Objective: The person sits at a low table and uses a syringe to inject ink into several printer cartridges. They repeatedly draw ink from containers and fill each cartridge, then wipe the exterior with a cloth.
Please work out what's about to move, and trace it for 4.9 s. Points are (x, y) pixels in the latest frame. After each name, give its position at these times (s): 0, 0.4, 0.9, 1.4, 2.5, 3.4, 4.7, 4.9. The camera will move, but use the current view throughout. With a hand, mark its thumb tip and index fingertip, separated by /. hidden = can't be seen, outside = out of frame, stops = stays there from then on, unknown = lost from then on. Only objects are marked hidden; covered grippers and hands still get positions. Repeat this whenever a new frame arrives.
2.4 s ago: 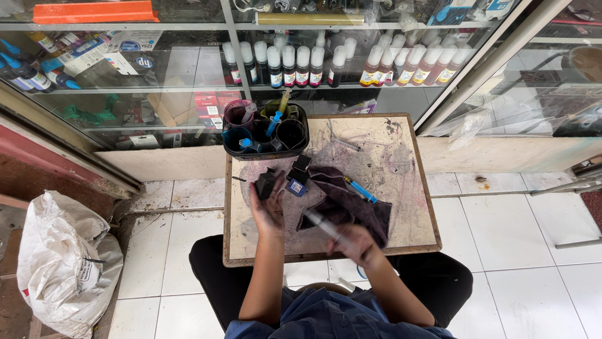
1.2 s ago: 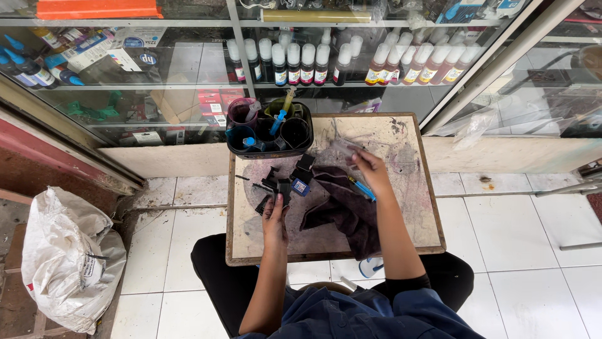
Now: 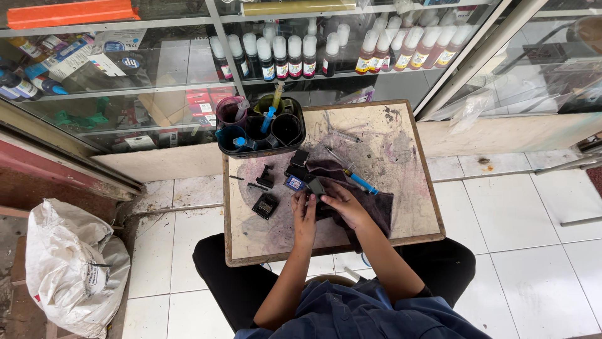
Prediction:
dark purple cloth: (357, 202) (357, 202) (357, 202) (335, 201) (360, 210) (391, 154) (382, 162) (376, 167)
black ink cartridge: (317, 187) (346, 157) (323, 151) stops
left hand: (312, 195)/(313, 190) (302, 202)/(299, 193) (296, 206)/(296, 199) (278, 205)/(301, 195) (330, 218)/(336, 219) (299, 188)/(288, 178) (305, 176)/(280, 159) (309, 178)/(284, 160)
right hand: (321, 194)/(321, 177) (348, 165)/(356, 160) (325, 158)/(331, 148) (333, 178)/(336, 175) (363, 198)/(365, 188) (396, 124)/(399, 117) (338, 148)/(340, 139) (339, 151)/(339, 146)

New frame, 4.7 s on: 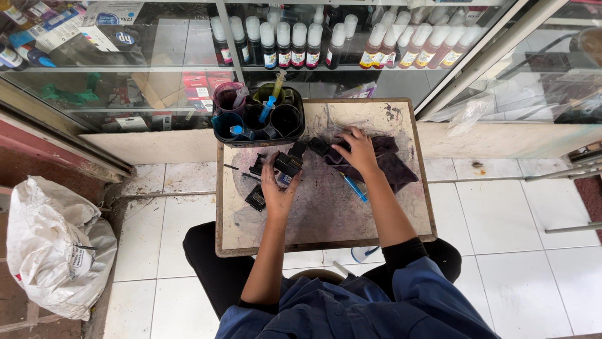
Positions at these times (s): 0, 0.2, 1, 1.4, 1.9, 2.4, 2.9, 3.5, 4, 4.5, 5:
clear syringe: hidden hidden (343, 148) (345, 191) (354, 197) (343, 218) (332, 218) (330, 218) (321, 232) (321, 232) (316, 225)
black ink cartridge: (287, 165) (291, 166) (285, 172) (292, 178) (292, 189) (297, 194) (299, 195) (305, 194) (300, 194) (305, 190) (296, 190)
left hand: (301, 171)/(277, 151) (305, 174)/(280, 153) (301, 184)/(272, 155) (298, 195)/(279, 160) (299, 193)/(282, 174) (303, 198)/(272, 176) (299, 200)/(287, 179) (303, 204)/(303, 182) (296, 204)/(297, 183) (304, 199)/(306, 177) (294, 199)/(289, 176)
right hand: (336, 144)/(338, 136) (336, 148)/(337, 142) (336, 148)/(339, 140) (335, 192)/(339, 181) (346, 195)/(349, 188) (336, 219)/(335, 210) (331, 224)/(325, 220) (332, 225)/(326, 223) (339, 217)/(326, 203) (326, 195)/(319, 200) (339, 221)/(322, 200)

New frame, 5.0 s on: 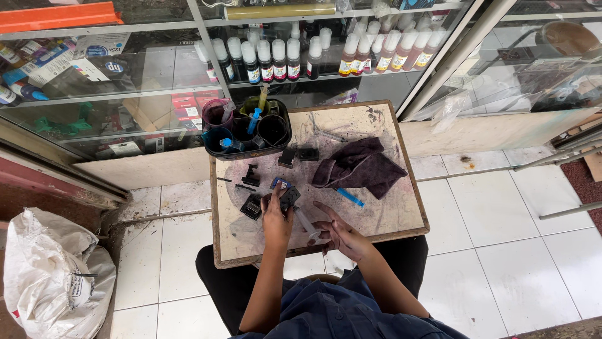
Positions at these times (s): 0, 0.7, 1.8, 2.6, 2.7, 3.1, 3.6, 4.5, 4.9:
clear syringe: (308, 225) (314, 220) (320, 210) (303, 226) (302, 225) (295, 227) (291, 233) (286, 241) (293, 240)
black ink cartridge: (289, 197) (295, 198) (293, 196) (274, 201) (276, 199) (268, 202) (263, 200) (252, 193) (267, 193)
left hand: (289, 207)/(281, 184) (298, 205)/(287, 193) (289, 204)/(287, 196) (263, 203)/(266, 195) (264, 201)/(269, 191) (251, 209)/(283, 208) (246, 209)/(271, 207) (232, 198)/(265, 209) (250, 193)/(279, 203)
right hand: (332, 221)/(315, 204) (317, 234)/(313, 219) (330, 222)/(329, 212) (312, 245)/(311, 232) (312, 249)/(312, 230) (308, 243)/(309, 232) (306, 249)/(307, 243) (305, 269)/(299, 237) (314, 287)/(292, 237)

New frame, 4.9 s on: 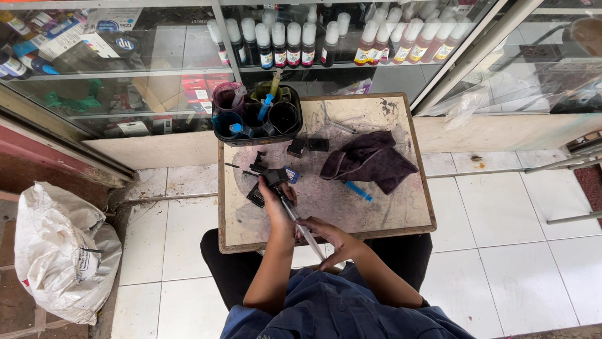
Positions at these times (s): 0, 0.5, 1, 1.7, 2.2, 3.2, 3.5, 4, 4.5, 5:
clear syringe: (302, 227) (332, 197) (305, 112) (316, 123) (315, 129) (301, 117) stops
black ink cartridge: (275, 178) (253, 180) (269, 195) (281, 193) (293, 193) (305, 189) stops
left hand: (258, 177)/(286, 189) (236, 181)/(254, 186) (255, 196)/(268, 196) (276, 195)/(270, 193) (299, 202)/(288, 192) (297, 159)/(286, 152) (307, 129)/(300, 110) (299, 120)/(298, 109) stops
right hand: (319, 274)/(299, 224) (374, 233)/(342, 198) (320, 97)/(304, 103) (321, 124)/(319, 119) (314, 135)/(314, 122) (303, 113)/(303, 112) (308, 110)/(306, 106) (303, 116)/(306, 111) (302, 119)/(304, 115) (303, 117)/(309, 122)

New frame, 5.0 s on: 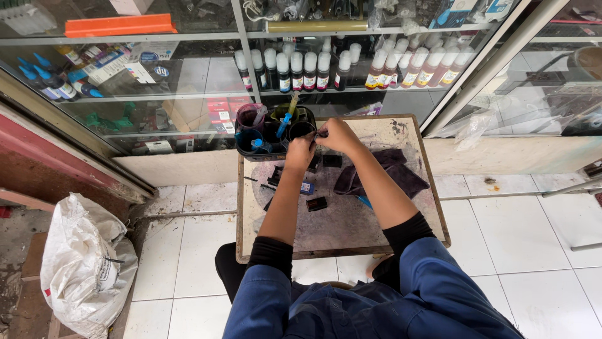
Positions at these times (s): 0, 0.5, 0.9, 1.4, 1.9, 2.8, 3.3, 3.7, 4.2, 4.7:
clear syringe: (315, 136) (316, 137) (316, 138) (317, 137) (317, 136) (334, 127) (332, 146) (381, 172) (376, 189) (394, 201)
left hand: (314, 141)/(314, 130) (315, 143)/(316, 131) (313, 144)/(315, 132) (314, 143)/(316, 131) (315, 141)/(315, 130) (300, 162)/(290, 147) (320, 215)/(310, 201) (319, 217)/(311, 200) (340, 195)/(331, 192) (332, 180)/(325, 175)
right hand: (315, 137)/(321, 141) (316, 140)/(323, 141) (317, 140)/(327, 144) (318, 140)/(329, 145) (318, 139)/(325, 143) (344, 117)/(337, 122) (345, 143)/(336, 139) (418, 174)/(396, 178) (406, 193)/(387, 195) (423, 204)/(406, 208)

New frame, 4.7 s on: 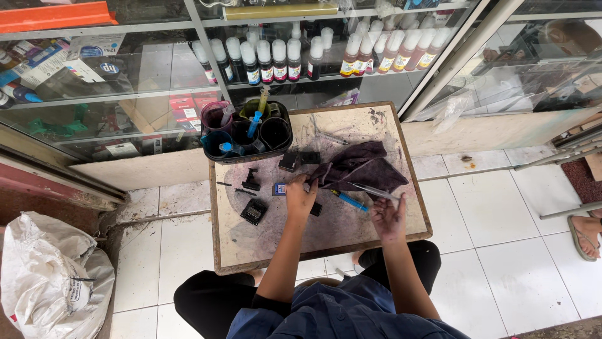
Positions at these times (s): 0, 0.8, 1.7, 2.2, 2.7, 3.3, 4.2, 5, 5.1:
clear syringe: (376, 192) (351, 197) (352, 205) (351, 219) (338, 230) (336, 223) stops
dark purple cloth: (361, 168) (366, 171) (350, 174) stops
black ink cartridge: (315, 209) hidden (313, 210) (278, 206) (279, 214) (282, 221) (290, 223) stops
left hand: (312, 175)/(305, 170) (323, 178)/(323, 176) (308, 216)/(306, 202) (273, 213)/(279, 211) (276, 213)/(285, 210) (282, 218)/(282, 213) (288, 221)/(289, 215) stops
right hand: (405, 194)/(388, 199) (378, 205)/(360, 194) (386, 220)/(363, 212) (394, 224)/(360, 223) (380, 236)/(349, 235) (368, 204)/(351, 227) (366, 208)/(362, 230) stops

